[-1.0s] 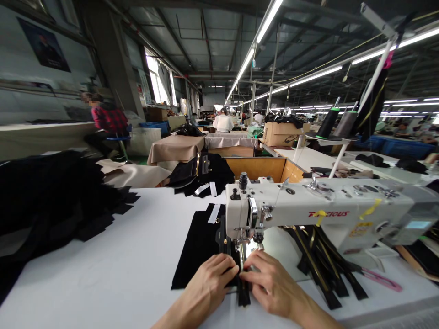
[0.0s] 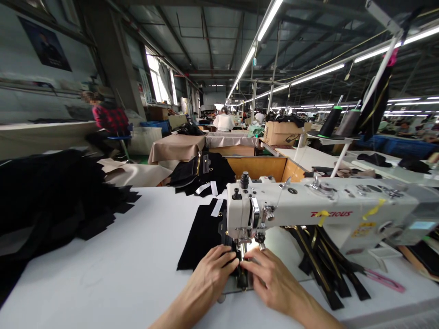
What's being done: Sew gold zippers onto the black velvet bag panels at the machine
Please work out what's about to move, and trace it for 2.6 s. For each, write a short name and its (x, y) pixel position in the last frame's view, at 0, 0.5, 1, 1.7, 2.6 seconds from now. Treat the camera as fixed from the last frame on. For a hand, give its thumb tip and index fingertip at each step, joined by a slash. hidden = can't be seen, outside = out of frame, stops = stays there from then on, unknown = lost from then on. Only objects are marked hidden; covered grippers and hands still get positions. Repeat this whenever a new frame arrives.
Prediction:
left hand: (232, 265)/(242, 265) (227, 265)/(241, 255) (226, 266)/(240, 255) (226, 266)/(242, 253) (234, 272)/(234, 252)
right hand: (256, 275)/(239, 267) (258, 272)/(241, 256) (258, 271)/(241, 255) (258, 271)/(240, 253) (247, 277)/(237, 265)

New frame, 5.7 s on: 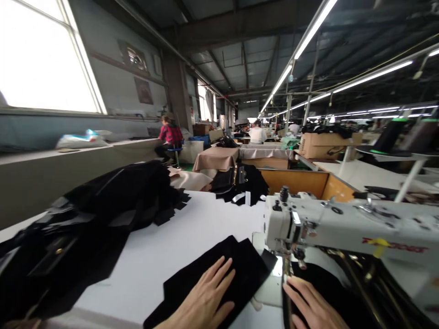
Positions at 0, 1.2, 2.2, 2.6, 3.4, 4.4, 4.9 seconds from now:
black velvet panel with leather tab: hidden outside (336, 314) (335, 310) (331, 305) (330, 302) (328, 319)
gold zipper with black tape: hidden (286, 309) (284, 295) (286, 314) (282, 307) (282, 301) (282, 303)
black velvet panel with strap: (214, 283) (223, 291) (226, 291) (233, 291) (242, 288) (244, 280) (243, 281)
left hand: (226, 308)/(239, 276) (243, 276)/(243, 264) (252, 304)/(259, 279) (260, 300)/(273, 284) (259, 298)/(283, 284) (258, 288)/(283, 278) (258, 289)/(283, 279)

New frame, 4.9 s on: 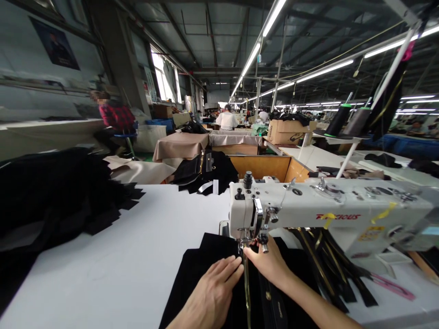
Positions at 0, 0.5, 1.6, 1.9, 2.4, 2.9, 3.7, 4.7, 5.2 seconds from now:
black velvet panel with leather tab: (287, 292) (292, 280) (290, 278) (289, 278) (289, 275) (290, 276) (291, 276) hidden hidden
black velvet panel with strap: (206, 281) (205, 282) (207, 279) (206, 280) (206, 277) (206, 280) (207, 281) (205, 294) (205, 288)
left hand: (222, 285)/(248, 267) (223, 287)/(247, 267) (223, 282)/(250, 264) (223, 282)/(248, 265) (224, 275)/(250, 257) (226, 272)/(249, 259) (226, 285)/(246, 271) outside/(252, 327) unknown
right hand: (250, 245)/(247, 243) (256, 274)/(245, 265) (256, 305)/(243, 284) (255, 307)/(243, 284) (256, 296)/(242, 275) (260, 294)/(243, 274) (264, 298)/(246, 274) unknown

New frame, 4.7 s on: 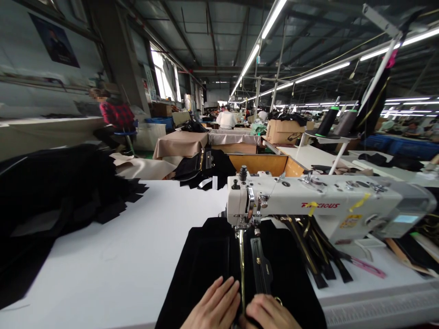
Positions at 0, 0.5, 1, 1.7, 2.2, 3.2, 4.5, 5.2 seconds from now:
black velvet panel with leather tab: hidden hidden (280, 259) (281, 253) (279, 247) (277, 240) (277, 235) (276, 235)
gold zipper with black tape: (242, 272) (241, 267) (241, 261) (240, 248) (240, 243) (239, 238) stops
black velvet panel with strap: (204, 271) (205, 266) (205, 263) (206, 252) (206, 247) (208, 234) (209, 227) (208, 228)

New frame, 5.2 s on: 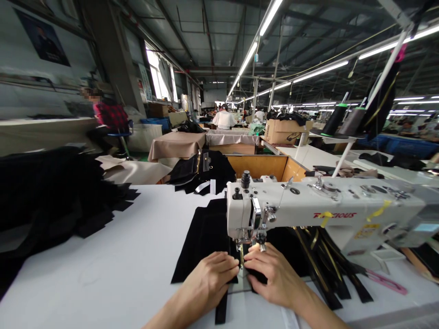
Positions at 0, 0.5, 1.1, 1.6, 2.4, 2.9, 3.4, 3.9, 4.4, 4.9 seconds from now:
left hand: (230, 275)/(243, 277) (232, 267)/(243, 268) (224, 261)/(239, 259) (228, 267)/(238, 275) (227, 268)/(238, 272) unknown
right hand: (250, 274)/(243, 271) (253, 264)/(242, 263) (243, 257)/(239, 262) (251, 253)/(244, 258) (250, 260)/(244, 265) unknown

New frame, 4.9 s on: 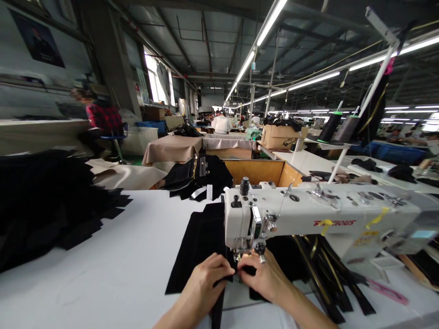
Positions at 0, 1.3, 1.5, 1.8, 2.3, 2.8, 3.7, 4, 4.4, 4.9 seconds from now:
black velvet panel with strap: (201, 248) (201, 247) (201, 246) (201, 245) (201, 246) (203, 245) (204, 241) stops
left hand: (220, 276)/(235, 278) (223, 276)/(236, 277) (224, 275)/(236, 278) (224, 279)/(237, 284) (228, 282)/(236, 289) (222, 275)/(237, 282) (228, 274)/(242, 276) (232, 277)/(242, 276) (228, 273)/(240, 274) (232, 273)/(241, 272)
right hand: (241, 270)/(237, 274) (242, 270)/(238, 273) (242, 268)/(238, 273) (245, 265)/(243, 272) (249, 267)/(245, 272) (248, 269)/(240, 268) (249, 266)/(243, 268) (248, 267)/(242, 268) (249, 265)/(240, 264) (249, 263)/(242, 265)

